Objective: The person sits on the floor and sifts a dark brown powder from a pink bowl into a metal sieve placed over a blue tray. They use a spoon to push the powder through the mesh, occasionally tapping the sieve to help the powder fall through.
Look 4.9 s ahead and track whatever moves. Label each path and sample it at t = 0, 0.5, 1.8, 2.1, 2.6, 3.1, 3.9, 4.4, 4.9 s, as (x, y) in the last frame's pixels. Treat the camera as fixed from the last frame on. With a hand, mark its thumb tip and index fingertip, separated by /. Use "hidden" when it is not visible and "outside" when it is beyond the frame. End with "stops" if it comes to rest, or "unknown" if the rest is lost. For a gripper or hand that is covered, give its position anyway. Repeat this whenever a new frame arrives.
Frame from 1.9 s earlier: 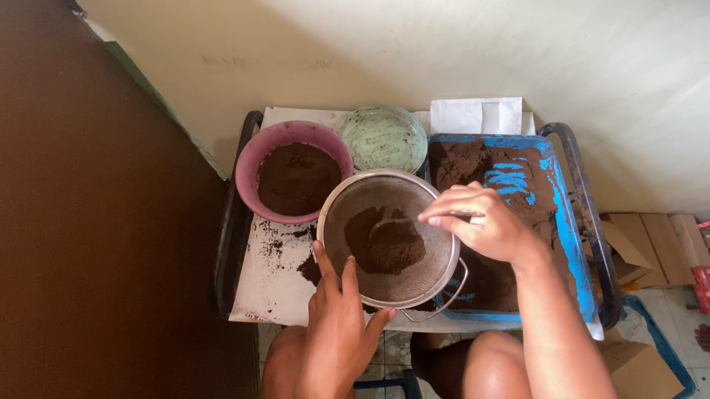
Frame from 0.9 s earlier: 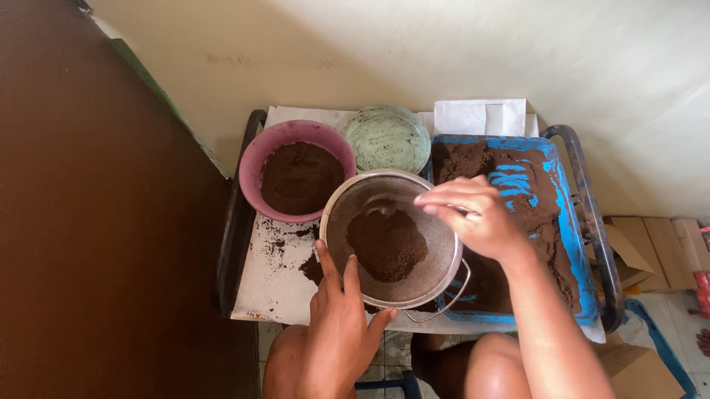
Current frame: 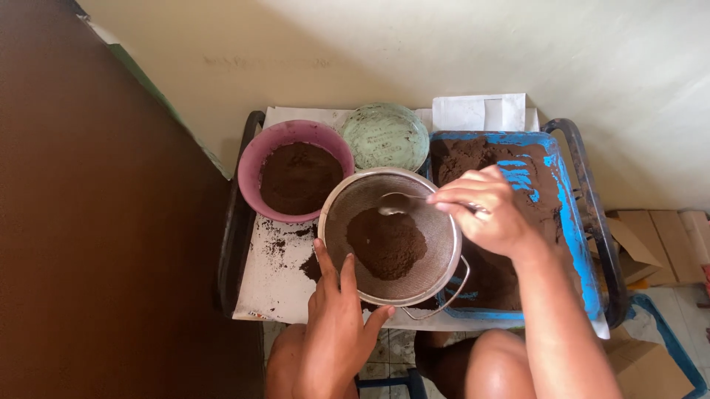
metal spoon: (426, 201) (411, 269) (443, 208) (444, 215) (417, 232) (427, 261) (421, 245) (422, 248) (427, 259)
left hand: (391, 306)/(349, 256) (391, 307)/(349, 255) (392, 238)/(349, 178) (381, 217)/(344, 181) (367, 227)/(335, 197) (364, 228)/(328, 198) (361, 233)/(324, 195) (359, 249)/(325, 201) (360, 258)/(326, 205)
right hand: (434, 204)/(429, 205) (407, 277)/(424, 275) (435, 204)/(435, 203) (446, 212)/(445, 214) (416, 236)/(410, 236) (427, 266)/(422, 261) (422, 262)/(404, 258) (425, 267)/(414, 249) (427, 271)/(425, 280)

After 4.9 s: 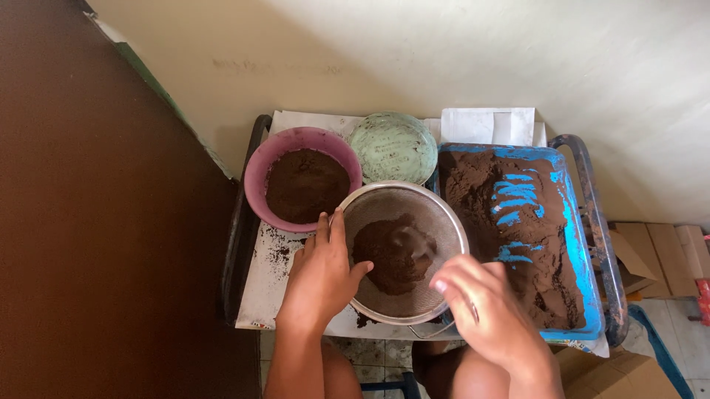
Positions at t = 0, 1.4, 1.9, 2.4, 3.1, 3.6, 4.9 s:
metal spoon: (439, 272) (441, 281) (446, 282) (443, 269) (421, 258) (427, 260) (449, 258)
left hand: (369, 266)/(338, 211) (370, 267)/(340, 212) (370, 267)/(341, 213) (372, 269)/(341, 215) (349, 256)/(341, 219) (336, 266)/(343, 220) (335, 268)/(343, 221)
right hand: (440, 285)/(436, 293) (447, 293)/(437, 294) (454, 289)/(452, 301) (450, 280)/(437, 267) (432, 289)/(414, 271) (437, 287)/(419, 277) (461, 276)/(438, 258)

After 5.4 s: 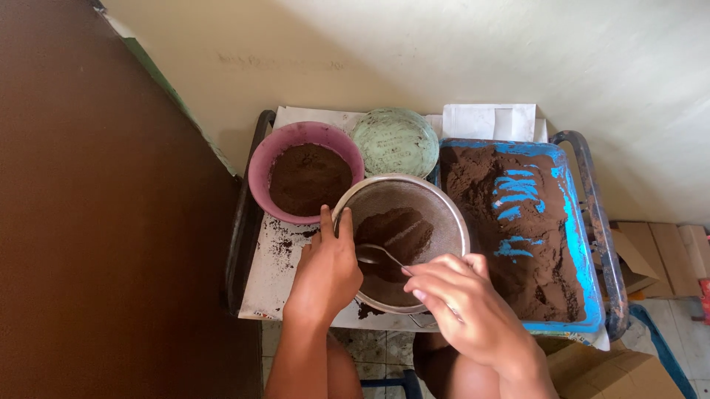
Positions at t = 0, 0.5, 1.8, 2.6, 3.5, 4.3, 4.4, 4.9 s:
metal spoon: (404, 268) (428, 258) (441, 257) (442, 252) (446, 246) (435, 283) (440, 285) (403, 305)
left hand: (337, 258)/(345, 212) (334, 258)/(343, 213) (334, 255)/(334, 207) (335, 258)/(335, 210) (351, 227)/(310, 192) (339, 234)/(287, 201) (338, 238)/(287, 204) (330, 242)/(284, 212)
right hand: (418, 293)/(406, 293) (433, 275)/(418, 270) (447, 274)/(434, 271) (446, 270)/(435, 267) (444, 262)/(435, 255) (439, 302)/(430, 298) (448, 298)/(433, 294) (406, 314)/(395, 309)

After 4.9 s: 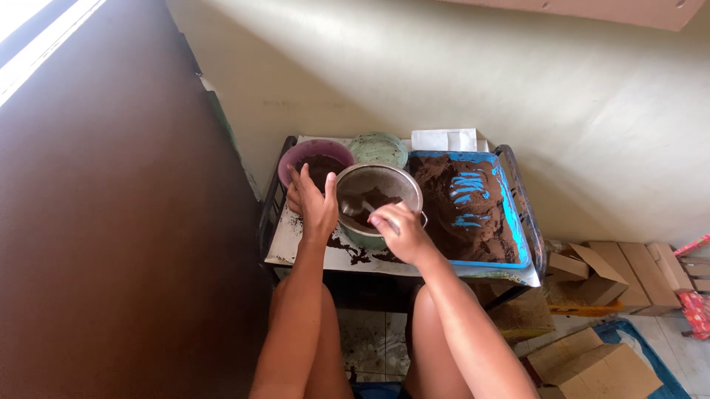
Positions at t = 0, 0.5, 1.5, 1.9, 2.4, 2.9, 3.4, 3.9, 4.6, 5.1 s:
metal spoon: (374, 214) (372, 209) (404, 179) (392, 176) (391, 196) (389, 195) (389, 182) (392, 191) (380, 203) (377, 194)
left hand: (331, 176)/(305, 164) (342, 176)/(323, 173) (349, 175)/(330, 151) (363, 192)/(346, 155) (356, 191)/(336, 155) (359, 193)/(336, 154) (348, 190)/(327, 154) (335, 182)/(322, 167) (331, 183)/(320, 171) (337, 184)/(325, 171)
right hand: (375, 215)/(371, 221) (374, 212)/(370, 214) (413, 196)/(407, 186) (399, 190)/(394, 179) (393, 206)/(389, 199) (396, 202)/(389, 199) (396, 193)/(389, 189) (399, 198)/(392, 200) (385, 211)/(380, 215) (383, 201)/(378, 204)

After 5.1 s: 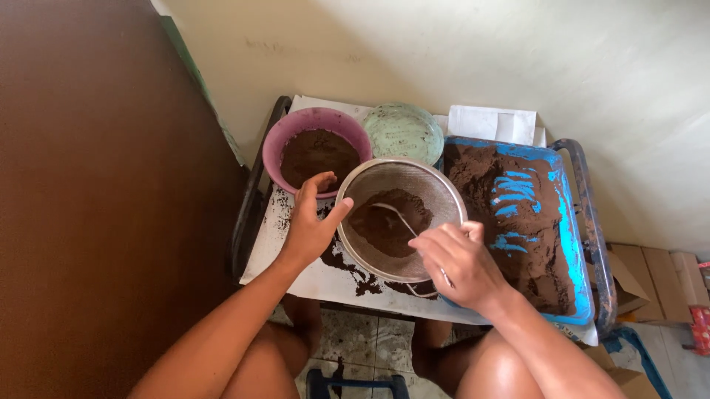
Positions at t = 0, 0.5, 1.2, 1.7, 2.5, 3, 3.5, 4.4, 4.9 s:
metal spoon: (413, 233) (425, 222) (447, 219) (431, 241) (432, 213) (435, 207) (424, 238) (423, 230) (424, 231)
left hand: (350, 202)/(332, 176) (340, 197)/(319, 172) (328, 187)/(303, 171) (341, 182)/(320, 163) (372, 186)/(367, 160) (367, 186)/(362, 162) stops
right hand: (422, 249)/(413, 248) (432, 243)/(422, 238) (470, 235)/(452, 221) (449, 260)/(434, 255) (441, 230)/(423, 221) (448, 231)/(432, 219) (442, 247)/(422, 246) (429, 248)/(420, 245) (436, 252)/(424, 243)

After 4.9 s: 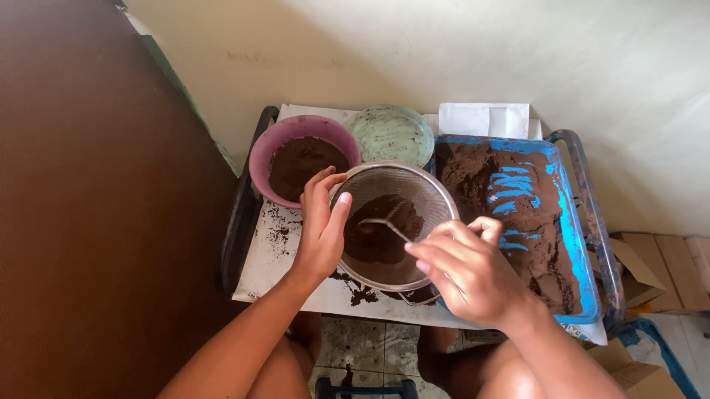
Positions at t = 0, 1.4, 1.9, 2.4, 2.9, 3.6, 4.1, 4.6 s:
metal spoon: (407, 241) (425, 254) (411, 220) (440, 220) (471, 223) (429, 222) (397, 200) (427, 222)
left hand: (344, 196)/(345, 176) (338, 195)/(324, 180) (372, 201)/(344, 176) (381, 193)/(361, 170) (403, 200)/(381, 172) (378, 194)/(359, 172) (368, 192)/(347, 173) (342, 185)/(322, 164)
right hand: (420, 263)/(408, 254) (446, 274)/(428, 263) (419, 228)/(409, 221) (448, 229)/(442, 227) (503, 219)/(486, 229) (423, 209)/(420, 228) (405, 179)/(388, 197) (425, 200)/(417, 222)

